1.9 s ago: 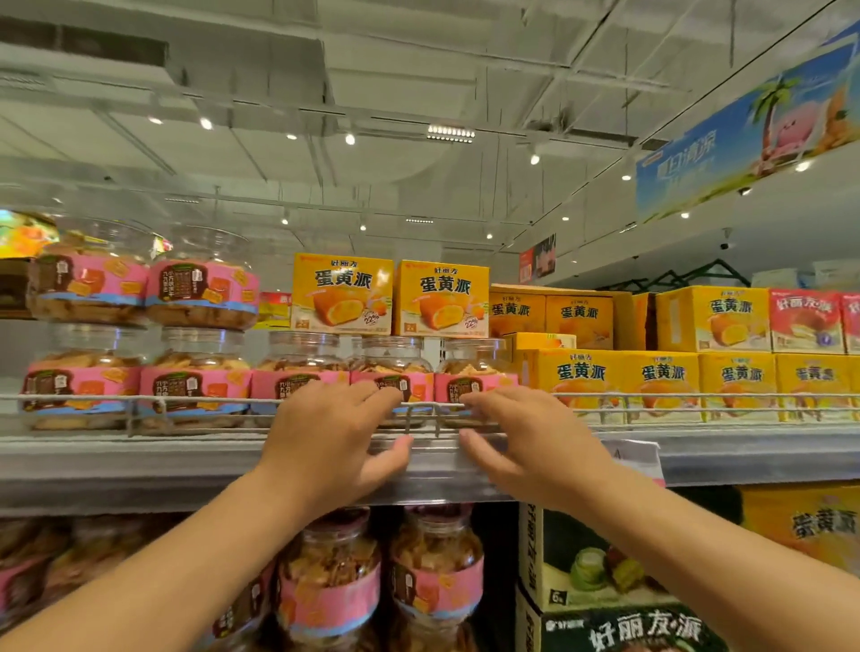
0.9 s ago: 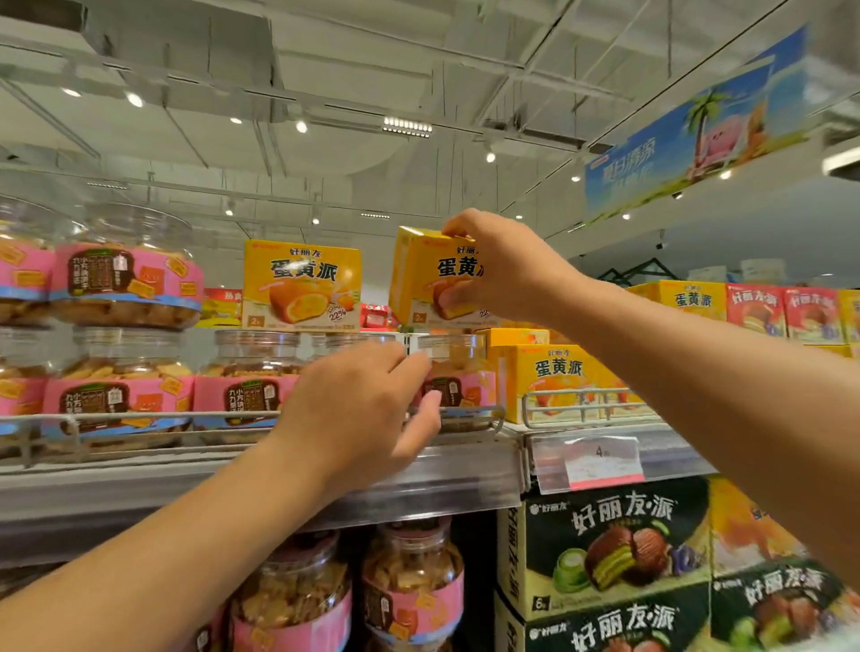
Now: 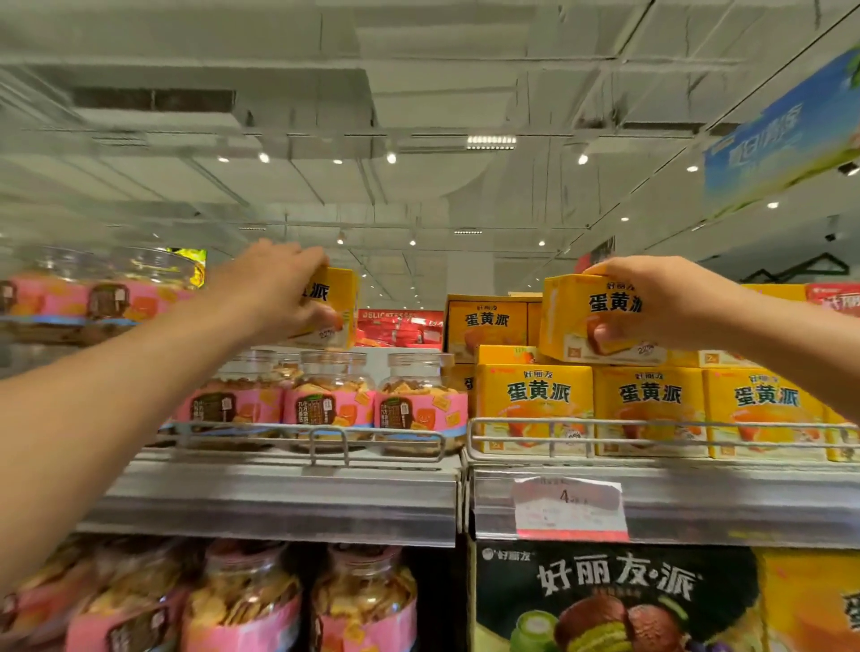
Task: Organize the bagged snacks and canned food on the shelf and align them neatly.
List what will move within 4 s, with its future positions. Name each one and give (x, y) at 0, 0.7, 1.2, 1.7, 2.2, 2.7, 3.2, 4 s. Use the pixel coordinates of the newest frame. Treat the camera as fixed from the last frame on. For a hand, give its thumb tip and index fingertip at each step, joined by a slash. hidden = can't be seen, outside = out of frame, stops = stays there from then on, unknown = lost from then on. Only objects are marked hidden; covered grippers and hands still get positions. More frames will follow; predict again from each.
small yellow custard pie box: (605, 320) (638, 321) (637, 321) (638, 324) (631, 322) stops
small yellow custard pie box: (316, 308) (509, 312) (509, 321) (526, 323) (545, 320) (545, 320) (545, 320) hidden
left hand: (339, 318)/(326, 274) (569, 312)/(537, 282) (546, 339)/(531, 261) (553, 346)/(544, 270) (601, 326)/(595, 243) (852, 489)/(828, 406) outside/(764, 444) outside
right hand: (592, 333)/(583, 274) (617, 334)/(609, 284) (628, 343)/(612, 273) (634, 348)/(619, 276) (635, 340)/(636, 253) outside outside outside

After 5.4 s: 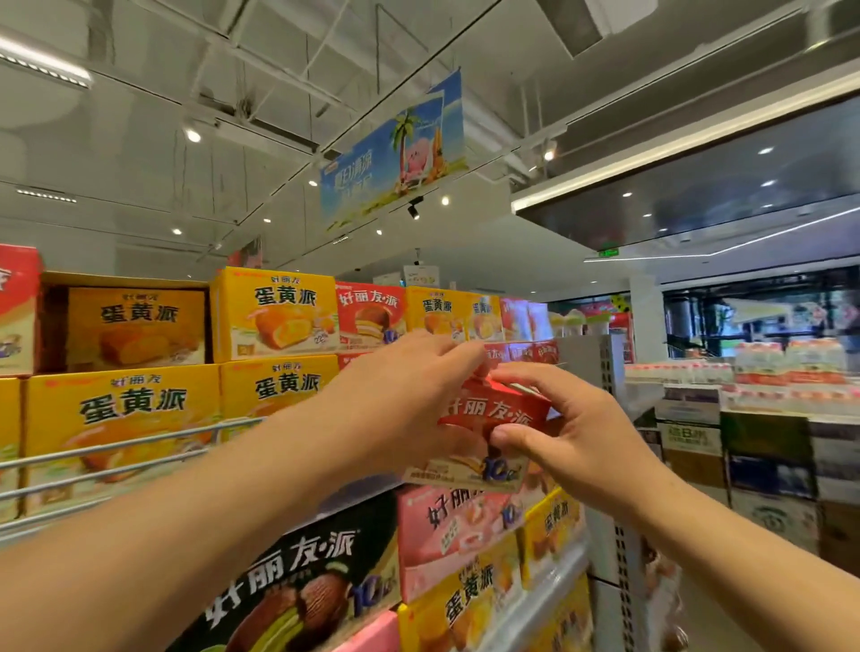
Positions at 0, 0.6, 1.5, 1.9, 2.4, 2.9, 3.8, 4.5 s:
small red choco pie box: (477, 433) (555, 391) (503, 258) (442, 265) (433, 314) (431, 319) stops
small yellow custard pie box: (435, 315) (444, 317) (450, 291) (404, 338) (393, 360) (394, 360) (234, 194) (141, 215)
small red choco pie box: (16, 309) (16, 309) (16, 309) (16, 309) (16, 309) (16, 309) (16, 309) outside
left hand: (497, 443)/(490, 369) (443, 329)/(419, 287) (461, 314)/(424, 249) (411, 371)/(365, 277) (396, 400)/(362, 312) (403, 389)/(358, 312) (53, 189)/outside outside
right hand: (492, 433)/(487, 370) (565, 394)/(561, 353) (516, 274)/(511, 232) (454, 265)/(438, 232) (436, 310)/(424, 301) (434, 318)/(418, 311) (255, 208)/(212, 139) (139, 207)/(89, 145)

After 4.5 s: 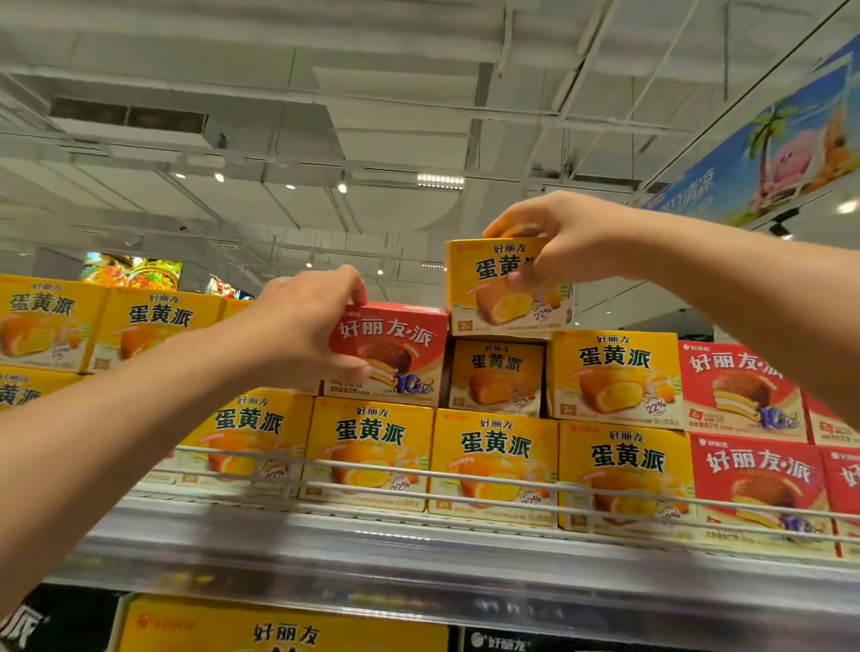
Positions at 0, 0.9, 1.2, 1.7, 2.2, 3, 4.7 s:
small yellow custard pie box: (508, 286) (499, 361) (506, 364) (509, 366) (670, 373) stops
small red choco pie box: (386, 354) (360, 363) (369, 363) (381, 356) (622, 450) outside outside
left hand: (380, 370)/(370, 301) (341, 387)/(362, 307) (359, 381)/(372, 303) (373, 370)/(379, 302) (629, 484)/(629, 366) outside outside
right hand: (508, 280)/(481, 238) (495, 353)/(482, 330) (498, 354)/(490, 340) (498, 358)/(499, 345) (653, 445)/(605, 377) outside outside

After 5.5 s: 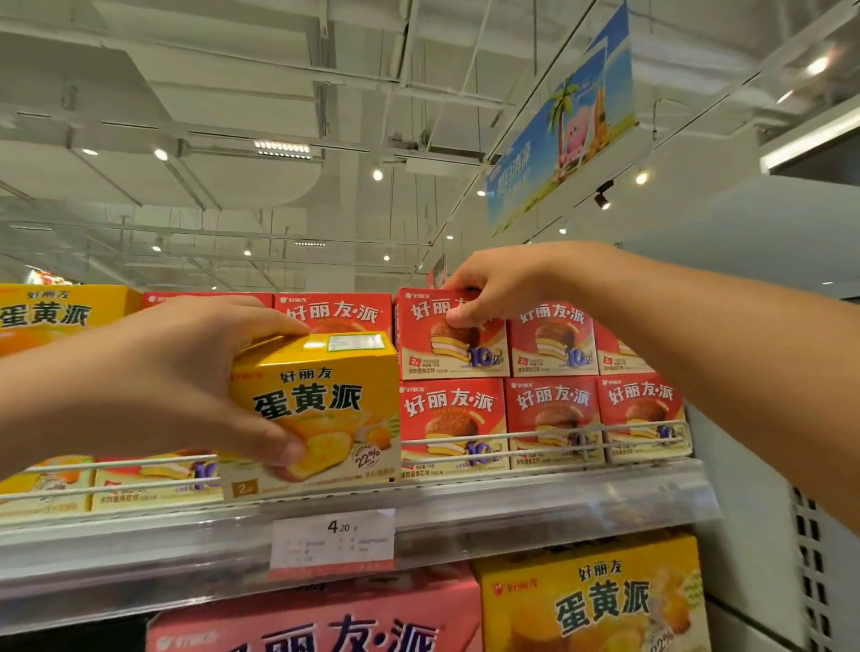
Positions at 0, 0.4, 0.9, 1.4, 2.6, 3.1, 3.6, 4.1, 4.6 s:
small yellow custard pie box: (312, 417) (358, 411) (446, 408) (507, 413) outside outside outside outside outside
left hand: (295, 483)/(336, 348) (338, 471)/(375, 341) (424, 458)/(440, 340) (486, 460)/(479, 344) outside outside outside outside outside
right hand: (439, 321)/(440, 320) (525, 329)/(512, 312) (610, 344)/(581, 296) (600, 344)/(589, 313) outside outside outside outside outside

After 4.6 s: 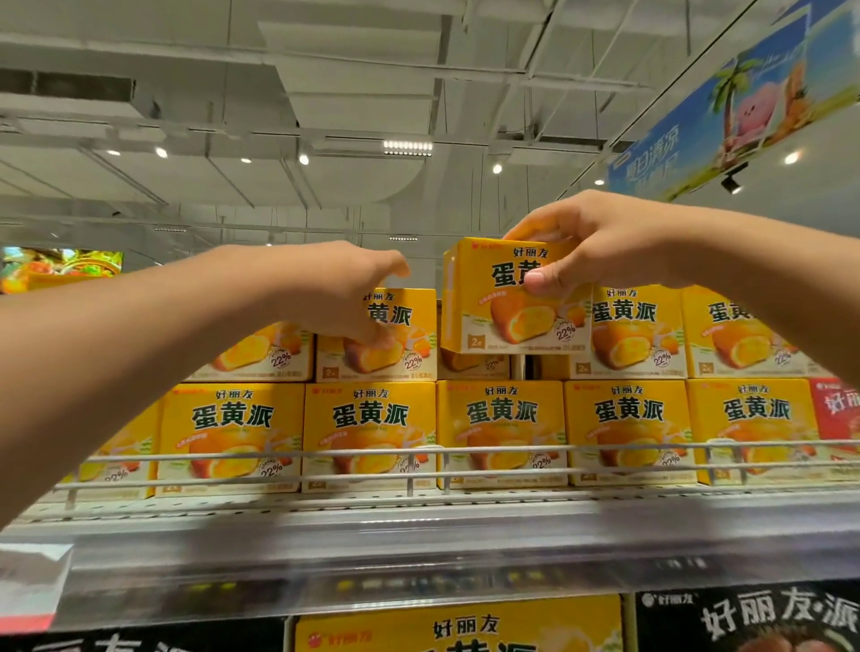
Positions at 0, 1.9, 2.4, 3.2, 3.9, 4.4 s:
small yellow custard pie box: (519, 296) (506, 330) (499, 327) stops
large yellow custard pie box: (460, 628) (460, 628) (460, 628) (460, 628) (460, 628) outside
left hand: (391, 341)/(403, 274) (213, 267)/(197, 290) (471, 506)/(466, 423) outside outside/(421, 588) outside
right hand: (524, 283)/(498, 259) (540, 316)/(532, 299) (574, 466)/(559, 401) outside outside outside/(582, 651)

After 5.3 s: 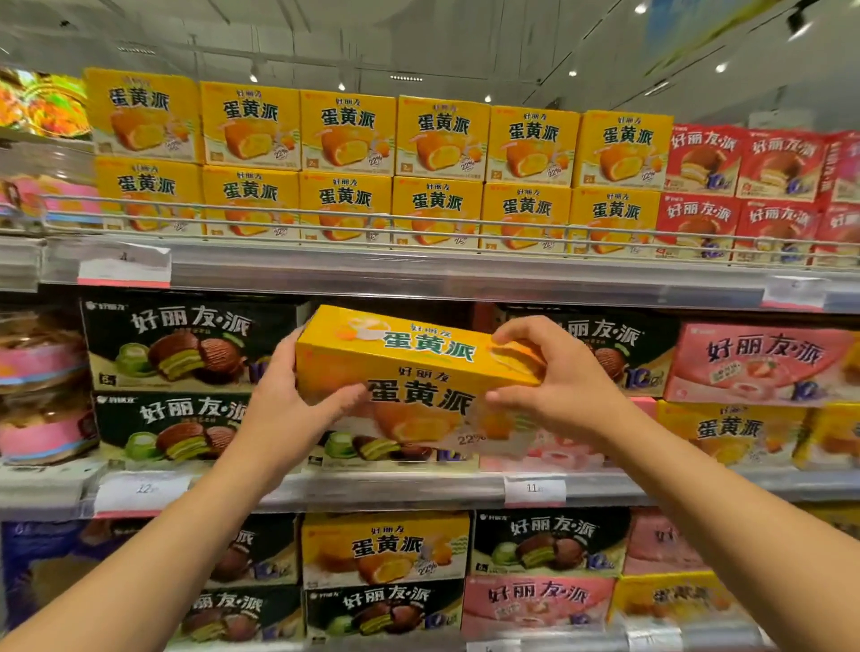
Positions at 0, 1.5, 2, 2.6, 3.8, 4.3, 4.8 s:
large yellow custard pie box: (419, 386) (681, 467) (675, 466) (572, 505) (477, 501) (485, 506) (484, 514)
dark green matcha pie box: (598, 347) (569, 353) (575, 357) (500, 362) (413, 350) (390, 348) (388, 347)
left hand: (363, 389)/(319, 323) (534, 371)/(491, 349) (538, 361)/(511, 337) (444, 367)/(435, 338) (399, 376)/(373, 306) (375, 377)/(346, 306) (376, 375)/(347, 302)
right hand: (483, 399)/(491, 341) (789, 464)/(747, 407) (776, 461)/(735, 404) (661, 503)/(636, 435) (541, 499)/(557, 434) (552, 503)/(564, 436) (558, 513)/(568, 446)

